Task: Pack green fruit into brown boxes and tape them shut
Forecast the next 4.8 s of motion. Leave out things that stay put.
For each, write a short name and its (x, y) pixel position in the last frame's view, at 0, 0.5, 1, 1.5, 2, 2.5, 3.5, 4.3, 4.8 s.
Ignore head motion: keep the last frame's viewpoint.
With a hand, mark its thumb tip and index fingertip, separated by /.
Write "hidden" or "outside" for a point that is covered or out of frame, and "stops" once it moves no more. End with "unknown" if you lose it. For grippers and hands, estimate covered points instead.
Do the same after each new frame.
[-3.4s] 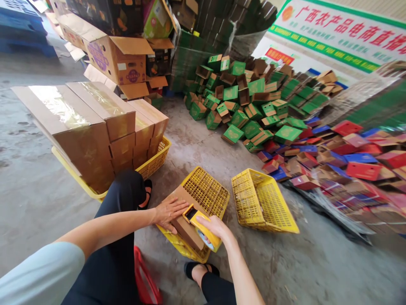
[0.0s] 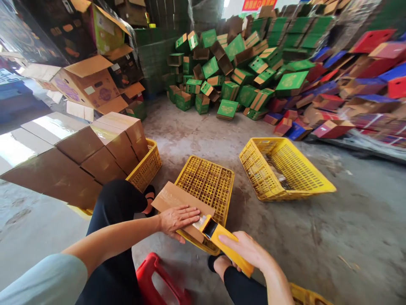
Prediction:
small brown cardboard box: (183, 212) (182, 210) (182, 210) (182, 211) (181, 212) (182, 213) (180, 212) (193, 221) (163, 208)
yellow tape dispenser: (226, 244) (224, 243) (236, 254) (236, 255) (244, 263) (239, 258) (229, 250) (239, 255) (193, 204)
left hand: (184, 243)/(198, 217) (189, 251)/(204, 224) (190, 248)/(204, 224) (195, 255)/(212, 231) (194, 254)/(211, 232) (194, 261)/(211, 234) (170, 188)/(165, 188) (173, 195)/(176, 198) (160, 197)/(172, 183)
right hand: (218, 235)/(224, 246) (219, 235)/(226, 249) (229, 242)/(234, 257) (228, 245)/(235, 259) (238, 254)/(244, 269) unknown

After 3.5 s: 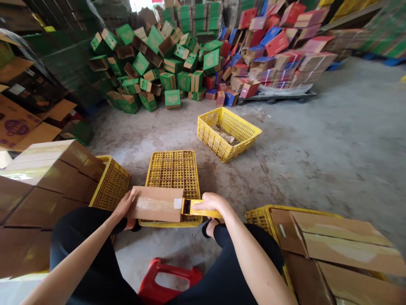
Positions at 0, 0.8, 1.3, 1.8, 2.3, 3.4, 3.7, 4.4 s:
small brown cardboard box: (157, 204) (169, 205) (124, 207) (134, 209) (135, 208) (135, 201) (139, 197) (142, 204)
yellow tape dispenser: (200, 208) (191, 205) (148, 188) (165, 205) (156, 209) (165, 216) (171, 216) (174, 233)
left hand: (136, 189)/(135, 192) (142, 193)/(149, 195) (115, 199)/(125, 181) (140, 213)/(141, 184) (135, 203)/(144, 186) (144, 221)/(151, 190) (142, 214)/(151, 187) (147, 214)/(157, 195)
right hand: (192, 208)/(204, 213) (179, 206)/(199, 209) (137, 184)/(150, 192) (152, 192)/(167, 205) (144, 197)/(161, 208) (153, 204)/(170, 214) (159, 205)/(175, 216) (166, 222)/(178, 229)

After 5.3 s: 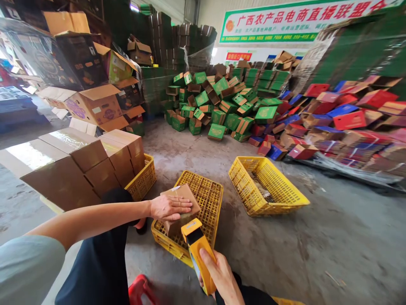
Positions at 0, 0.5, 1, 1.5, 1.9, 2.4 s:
yellow tape dispenser: (199, 254) (200, 261) (203, 270) (198, 260) (198, 260) (202, 273)
left hand: (180, 218)/(191, 210) (175, 237)/(193, 220) (175, 230)/(191, 216) (179, 234)/(194, 228) (177, 231)/(190, 224) (176, 233)/(190, 224)
right hand: (201, 248)/(198, 259) (201, 253)/(198, 263) (205, 260)/(201, 272) (197, 249)/(195, 262) (198, 255)/(196, 264) (202, 266)/(201, 277)

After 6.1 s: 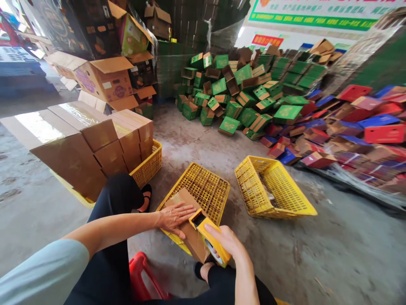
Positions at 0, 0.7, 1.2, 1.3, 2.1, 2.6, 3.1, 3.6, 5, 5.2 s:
small brown cardboard box: (189, 224) (191, 224) (191, 223) (191, 222) (191, 224) (192, 220) (192, 220) (192, 220) (194, 214) (193, 213)
yellow tape dispenser: (210, 236) (216, 249) (216, 250) (217, 251) (222, 262) (230, 272) (229, 273) (236, 285) (239, 293) (240, 296)
left hand: (184, 237)/(195, 212) (185, 238)/(197, 215) (186, 247)/(202, 222) (186, 246)/(202, 222) (191, 255)/(207, 232) (189, 243)/(204, 230) (195, 258)/(211, 239) (196, 252)/(211, 239) (196, 264)/(213, 242) (196, 261)/(213, 242)
right hand: (205, 223)/(209, 239) (211, 235)/(216, 253) unknown

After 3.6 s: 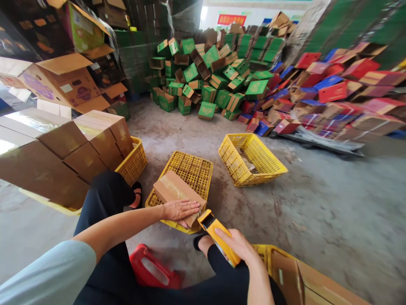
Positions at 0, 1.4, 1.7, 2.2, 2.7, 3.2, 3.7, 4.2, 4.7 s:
yellow tape dispenser: (219, 237) (221, 242) (221, 244) (220, 247) (210, 232) (209, 226) (207, 226) (205, 226) (219, 202)
left hand: (188, 224)/(199, 210) (189, 234)/(201, 212) (188, 231)/(201, 212) (187, 235)/(200, 213) (187, 237)/(201, 212) stops
right hand: (215, 227)/(217, 240) (218, 231)/(221, 247) (220, 234)/(220, 247) (218, 233)/(220, 250) (205, 222)/(211, 232) (201, 216)/(206, 226) (201, 217)/(207, 224) (201, 218)/(204, 229) (212, 199)/(215, 200)

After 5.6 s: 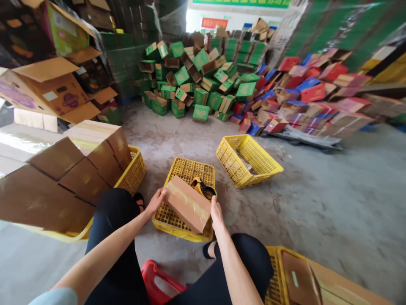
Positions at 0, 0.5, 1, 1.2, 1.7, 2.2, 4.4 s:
small brown cardboard box: (188, 204) (184, 218) stops
left hand: (164, 190)/(167, 190) (165, 218)/(160, 201) (171, 218)/(174, 205) (170, 218)/(173, 205) (167, 212)/(170, 199) (170, 214)/(167, 198) (170, 218)/(165, 200)

